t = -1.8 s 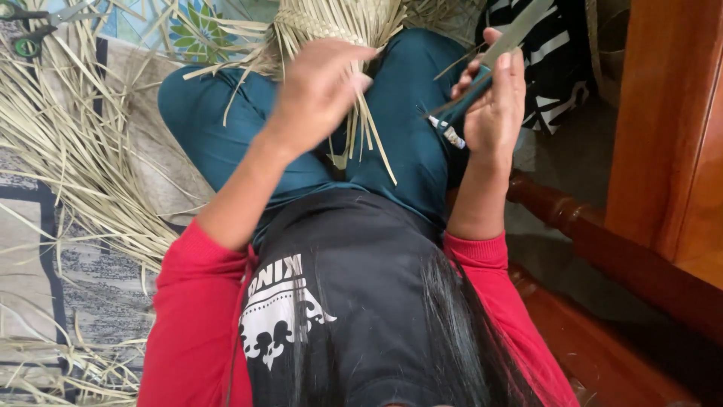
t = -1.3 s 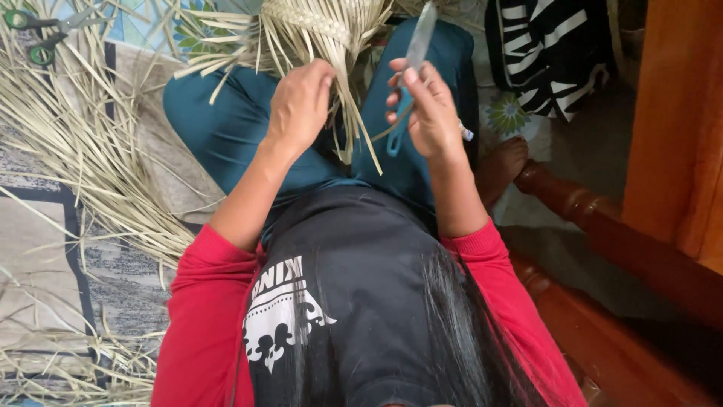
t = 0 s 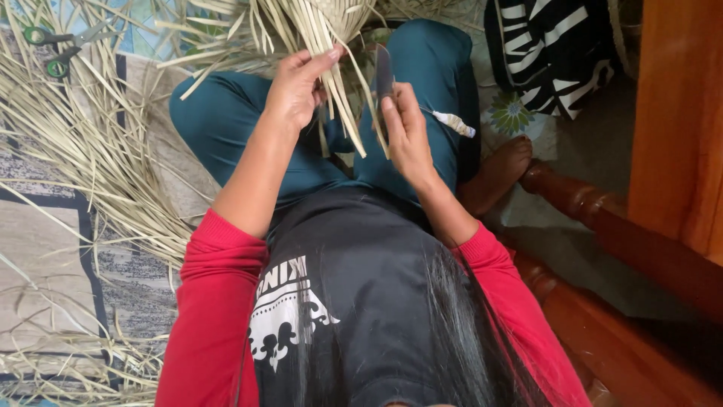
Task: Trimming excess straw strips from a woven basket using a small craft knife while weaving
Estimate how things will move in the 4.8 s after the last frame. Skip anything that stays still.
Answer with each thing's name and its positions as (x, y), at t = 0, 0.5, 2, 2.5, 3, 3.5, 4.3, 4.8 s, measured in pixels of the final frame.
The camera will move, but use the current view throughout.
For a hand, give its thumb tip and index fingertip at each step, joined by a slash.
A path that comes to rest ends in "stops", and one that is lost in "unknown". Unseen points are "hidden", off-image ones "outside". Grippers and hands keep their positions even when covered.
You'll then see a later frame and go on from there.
small knife with blue handle: (386, 99) (373, 125) (367, 127) (368, 120) (360, 120) (364, 120) (342, 140) (365, 118)
left hand: (333, 54)/(339, 53) (334, 68)/(343, 62) (340, 78)/(341, 64) (331, 67)/(344, 74) (331, 69)/(329, 60) (337, 65)/(337, 64) (337, 83)/(337, 81) (340, 71)/(343, 72)
right hand: (386, 104)/(377, 95) (369, 106)/(363, 106) (361, 105)/(362, 128) (366, 94)/(358, 112) (353, 110)/(346, 111) (359, 106)/(357, 121) (337, 126)/(335, 141) (351, 114)/(356, 118)

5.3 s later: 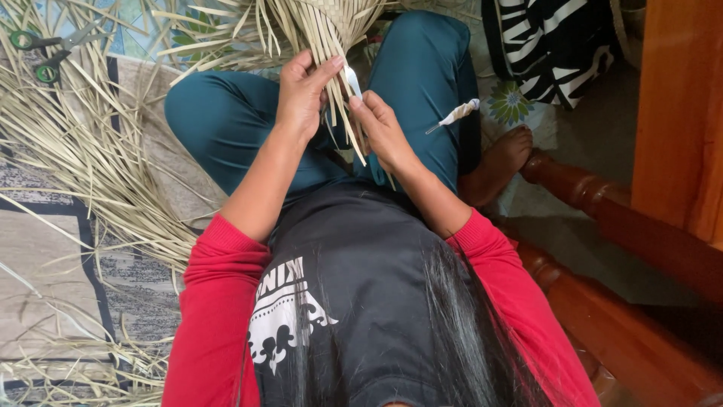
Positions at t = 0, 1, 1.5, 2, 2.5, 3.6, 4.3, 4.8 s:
small knife with blue handle: (363, 116) (365, 113) (362, 116) (362, 117) (363, 117) (364, 127) (358, 141) (363, 109)
left hand: (336, 63)/(336, 60) (338, 61)/(342, 66) (339, 56)/(338, 70) (342, 59)/(341, 71) (350, 61)/(349, 69) (341, 58)/(345, 70) stops
right hand: (356, 101)/(354, 117) (364, 93)/(356, 110) (354, 106)/(358, 118) (356, 103)/(353, 116) (361, 98)/(352, 111) (355, 101)/(344, 107) (351, 123)/(344, 122) (344, 112)/(349, 101)

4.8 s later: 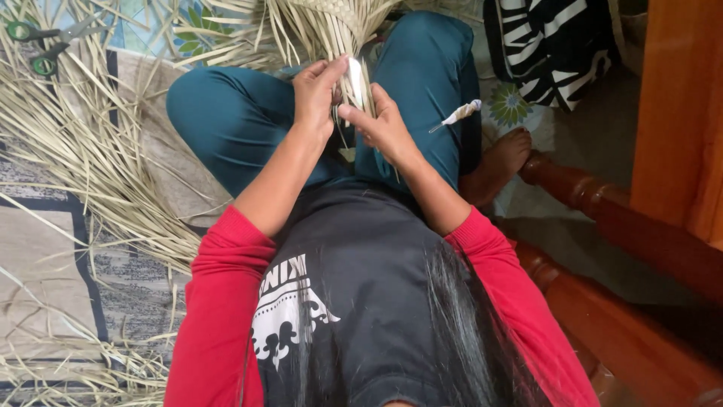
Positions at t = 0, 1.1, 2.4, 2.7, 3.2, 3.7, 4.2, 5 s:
small knife with blue handle: (364, 107) (358, 109) (362, 128) (336, 157) (356, 124) (345, 124) stops
woven straw basket with loose strips: (333, 14) (323, 14) (326, 21) (323, 18) (294, 20) (313, 21) stops
bunch of straw offcuts: hidden hidden (360, 121) (312, 148) (359, 98) (344, 101) stops
left hand: (340, 61)/(343, 73) (338, 55)/(348, 63) (340, 67)/(347, 69) (324, 63)/(330, 63) (258, 39)/(264, 44) (301, 56)/(292, 41) (312, 64)/(312, 58) (319, 59)/(320, 50)
right hand: (345, 110)/(350, 100) (354, 98)/(352, 113) (350, 104)/(354, 122) (316, 161)/(309, 167) (342, 111)/(347, 108) (329, 112)/(333, 110) (335, 104)/(332, 109) (341, 100)/(342, 119)

